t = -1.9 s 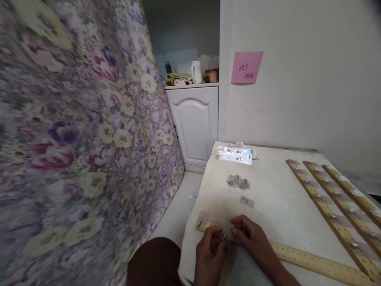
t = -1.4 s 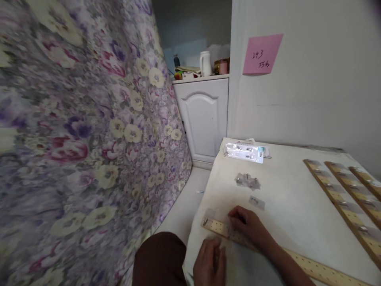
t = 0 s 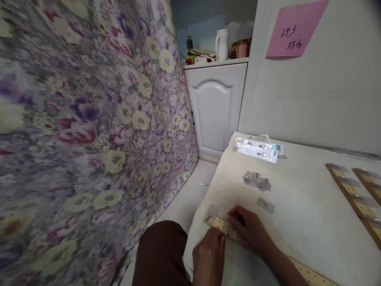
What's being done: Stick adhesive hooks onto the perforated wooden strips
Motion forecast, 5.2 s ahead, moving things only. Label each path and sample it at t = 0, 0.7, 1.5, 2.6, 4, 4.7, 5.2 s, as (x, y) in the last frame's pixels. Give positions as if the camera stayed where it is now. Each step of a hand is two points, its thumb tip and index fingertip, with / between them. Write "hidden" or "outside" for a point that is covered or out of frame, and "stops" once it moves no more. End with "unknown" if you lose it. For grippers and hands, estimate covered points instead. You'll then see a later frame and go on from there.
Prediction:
perforated wooden strip: (289, 265) (289, 265) (289, 265) (289, 265) (286, 261) (267, 236) (267, 236)
clear adhesive hook: (227, 226) (228, 225) (228, 225) (228, 223) (229, 197) stops
clear adhesive hook: (265, 205) (265, 205) (265, 205) (265, 205) (265, 205) (265, 205) (262, 198)
left hand: (221, 237)/(225, 240) (222, 236)/(225, 239) (221, 237)/(225, 240) (221, 236)/(224, 239) (215, 236)/(217, 237) (227, 218)/(228, 215) (228, 208)/(227, 209)
right hand: (233, 219)/(230, 218) (233, 220)/(230, 218) (232, 222)/(231, 218) (230, 226)/(229, 216) (277, 259)/(273, 249) (275, 221)/(274, 221) (265, 201)/(263, 200)

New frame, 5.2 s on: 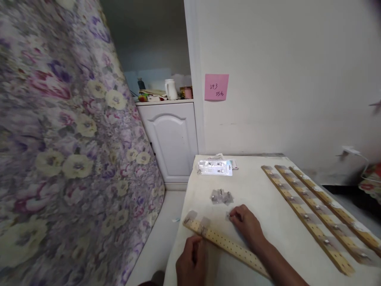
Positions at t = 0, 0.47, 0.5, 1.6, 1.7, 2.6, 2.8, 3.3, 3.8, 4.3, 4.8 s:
clear adhesive hook: (230, 216) (229, 231) (228, 234) (223, 254) (223, 255) (225, 248) (224, 246) (222, 235) stops
left hand: (203, 242)/(203, 244) (212, 248)/(214, 245) (213, 248)/(215, 245) (222, 251)/(223, 251) (222, 251)/(222, 249) (224, 256)/(221, 257) (222, 255)/(223, 258) (216, 248)/(219, 250) (217, 250)/(219, 248) (215, 250)/(218, 248) (215, 248)/(220, 250)
right hand: (234, 218)/(232, 218) (232, 228)/(233, 232) (231, 230)/(233, 234) (225, 253)/(228, 254) (225, 258)/(229, 258) (229, 236)/(229, 233) (228, 236)/(229, 234) (227, 231)/(226, 231) stops

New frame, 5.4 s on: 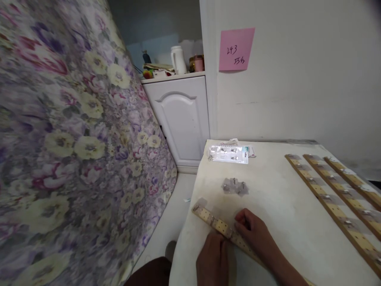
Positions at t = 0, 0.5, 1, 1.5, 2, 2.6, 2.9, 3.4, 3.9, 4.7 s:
clear adhesive hook: (231, 228) (231, 229) (231, 229) (231, 229) (233, 229) (235, 228) (235, 228) (235, 228) (233, 229) (234, 240)
left hand: (221, 242)/(227, 246) (222, 247)/(227, 238) (221, 250)/(226, 236) (222, 242)/(226, 236) (223, 237)/(227, 237) (225, 238)/(228, 239) (225, 238)/(228, 238) (224, 239)/(229, 241) (224, 239)/(228, 241) (221, 238)/(225, 236)

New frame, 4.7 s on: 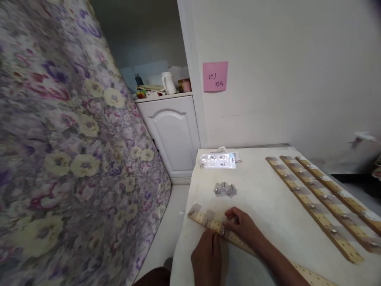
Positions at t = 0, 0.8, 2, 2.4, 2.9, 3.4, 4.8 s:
perforated wooden strip: (245, 246) (242, 235) (236, 228) stops
clear adhesive hook: (223, 227) (218, 210) stops
clear adhesive hook: hidden hidden (230, 186) (237, 194) (232, 225) (235, 237) (232, 220)
left hand: (215, 235)/(220, 234) (213, 237)/(218, 238) (217, 222)/(221, 226) (222, 225)/(225, 230) (227, 222)/(230, 233) (228, 225)/(230, 239) (227, 233)/(228, 236)
right hand: (227, 223)/(228, 218) (245, 243)/(244, 236) (233, 185)/(234, 188) (237, 194)/(240, 198) (233, 228)/(237, 231) (243, 224)/(243, 227) (233, 213)/(236, 216)

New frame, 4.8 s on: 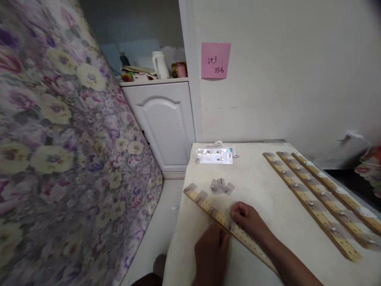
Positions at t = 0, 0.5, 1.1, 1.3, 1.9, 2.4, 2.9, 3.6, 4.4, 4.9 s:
left hand: (224, 236)/(226, 239) (225, 232)/(227, 233) (225, 231)/(228, 233) (224, 232)/(227, 234) (221, 231)/(225, 235) (221, 231)/(225, 234) (219, 235)/(225, 225) (220, 238)/(226, 229) stops

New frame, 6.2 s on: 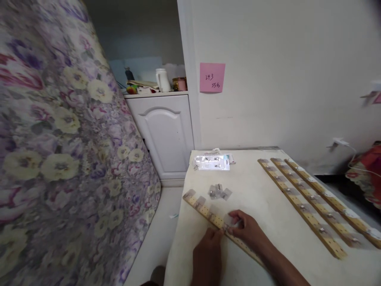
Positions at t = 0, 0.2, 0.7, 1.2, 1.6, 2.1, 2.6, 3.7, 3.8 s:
clear adhesive hook: (227, 193) (227, 193) (226, 193) (226, 192) (228, 195) (250, 222) (249, 236) stops
left hand: (216, 242)/(224, 232) (216, 243)/(224, 231) (216, 239)/(223, 234) (216, 239)/(223, 233) (217, 238)/(225, 236) (228, 247)/(228, 245) (247, 254)/(246, 251) (246, 254)/(248, 255) (246, 254)/(248, 255)
right hand: (231, 231)/(229, 218) (232, 225)/(231, 217) (228, 193)/(232, 191) (227, 197)/(228, 190) (234, 193)/(234, 192) (252, 226)/(250, 224) (249, 228)/(248, 228) (253, 233)/(248, 228) (253, 233)/(248, 228)

